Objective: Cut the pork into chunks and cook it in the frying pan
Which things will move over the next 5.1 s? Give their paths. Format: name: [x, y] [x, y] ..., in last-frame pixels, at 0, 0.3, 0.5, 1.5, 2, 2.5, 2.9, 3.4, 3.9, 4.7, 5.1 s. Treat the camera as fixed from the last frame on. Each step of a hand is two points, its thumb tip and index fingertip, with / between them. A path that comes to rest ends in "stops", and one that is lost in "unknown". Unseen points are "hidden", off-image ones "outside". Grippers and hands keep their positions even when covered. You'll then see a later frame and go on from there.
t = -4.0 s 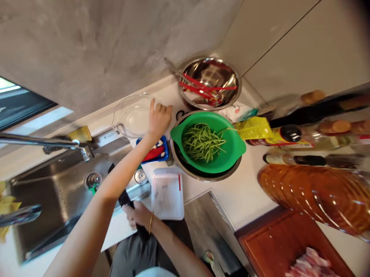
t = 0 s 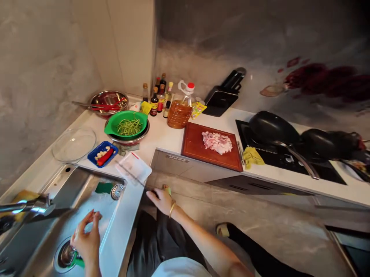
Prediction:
black cleaver: [134, 178] [197, 154] [205, 150] [206, 152] [205, 153] [203, 153] [204, 151] [204, 152] [200, 149] [203, 151] [204, 150]
piece of ginger: hidden [164, 168] [194, 155] [199, 152] stops
right hand: [147, 193]/[150, 198] [205, 168]/[204, 176] [215, 162]/[213, 169] [221, 160]/[219, 164] [219, 161]/[219, 165] [217, 158]/[215, 165] [220, 158]/[217, 163] [219, 156]/[219, 165] [215, 156]/[213, 163] [217, 157]/[216, 164] [219, 155]/[219, 164]

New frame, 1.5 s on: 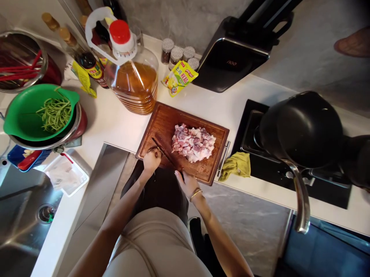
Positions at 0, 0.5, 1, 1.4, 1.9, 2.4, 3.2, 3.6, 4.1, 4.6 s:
black cleaver: [166, 153] [166, 154] [166, 151] [166, 150] [165, 151] [163, 146] [163, 150] [164, 150] [162, 147] [161, 144]
right hand: [177, 172]/[177, 172] [176, 171]/[177, 173] [177, 164]/[176, 168] [178, 168]/[177, 168] [177, 166]/[178, 173] [174, 162]/[174, 167] [175, 166]/[175, 171] [176, 166]/[177, 173] [170, 164]/[172, 169] [172, 161]/[172, 167]

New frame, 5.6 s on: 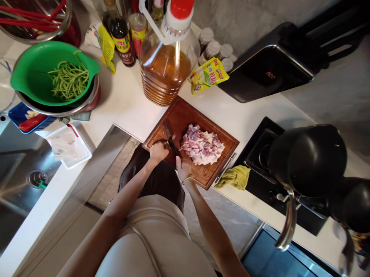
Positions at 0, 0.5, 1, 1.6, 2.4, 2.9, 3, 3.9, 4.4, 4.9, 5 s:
black cleaver: [171, 140] [170, 142] [170, 143] [170, 136] [170, 143] [167, 141] [166, 138] [167, 139] [163, 137] [161, 150] [160, 151]
piece of ginger: [167, 145] [166, 144] [167, 145] [167, 144] [166, 145] [166, 146] [167, 147] [166, 147] [173, 145] [173, 143] [175, 143]
left hand: [167, 146]/[167, 147] [166, 147]/[167, 146] [166, 146]/[166, 147] [166, 146]/[167, 146] [165, 147]/[165, 147] [165, 147]/[164, 147] [165, 147]/[165, 147] [165, 148]/[164, 149] [152, 140]/[151, 141] [175, 149]/[169, 148] [178, 149]/[172, 147]
right hand: [177, 157]/[174, 161] [178, 162]/[177, 165] [178, 162]/[178, 164] [177, 154]/[175, 160] [177, 162]/[176, 163] [173, 158]/[173, 163] [172, 157]/[172, 161] [173, 157]/[173, 164] [174, 157]/[176, 157] [170, 163]/[174, 158] [169, 164]/[174, 160]

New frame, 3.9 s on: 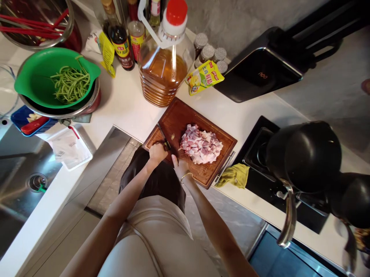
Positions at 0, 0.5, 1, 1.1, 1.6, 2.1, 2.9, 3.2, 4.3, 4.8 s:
black cleaver: [166, 139] [163, 138] [163, 152] [162, 152] [163, 153] [178, 161] [177, 117] [172, 121] [170, 116] [170, 116]
piece of ginger: [165, 146] [172, 144] [173, 143] [175, 143] [172, 141] stops
large black frying pan with steel handle: [304, 158] [304, 158] [304, 158] [304, 158] [304, 158] [304, 158] [304, 158] [304, 158] [304, 158] [295, 156]
left hand: [164, 148]/[163, 148] [151, 139]/[151, 140] [174, 149]/[168, 147] [177, 148]/[171, 147] [176, 148]/[169, 137] [156, 132]/[156, 132] [153, 156]/[155, 152] [153, 157]/[155, 154] unknown
right hand: [173, 156]/[172, 163] [174, 156]/[175, 156] [169, 162]/[173, 157] [169, 163]/[173, 159] [169, 164]/[175, 162] [194, 177]/[198, 173] [193, 120]/[193, 116] [190, 119]/[189, 115] [267, 226]/[252, 212] [307, 249]/[297, 241]

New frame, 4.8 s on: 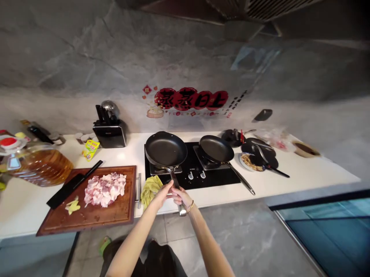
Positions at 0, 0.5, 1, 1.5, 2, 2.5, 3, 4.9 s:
large black frying pan with steel handle: [166, 149] [157, 140] outside outside outside hidden outside outside
left hand: [173, 182]/[176, 188] [181, 207]/[179, 203] outside unknown
right hand: [172, 190]/[174, 191] [172, 214]/[170, 201] outside outside unknown

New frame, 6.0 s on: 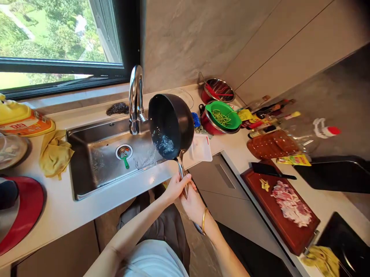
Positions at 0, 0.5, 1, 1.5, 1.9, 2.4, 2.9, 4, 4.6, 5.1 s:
large black frying pan with steel handle: [171, 126] [166, 128] [171, 128] [208, 122] [350, 238] outside outside outside outside outside
yellow-green dishcloth: [321, 260] [321, 260] [321, 260] [321, 260] [321, 260] [321, 260] [321, 260] [321, 260] outside [333, 202]
left hand: [191, 174]/[191, 183] [194, 168]/[193, 175] [197, 174]/[194, 180] [221, 198]/[213, 199] outside outside outside outside outside outside
right hand: [178, 189]/[177, 177] [187, 187]/[189, 173] [189, 194]/[191, 180] [199, 214]/[200, 198] outside outside outside outside outside outside

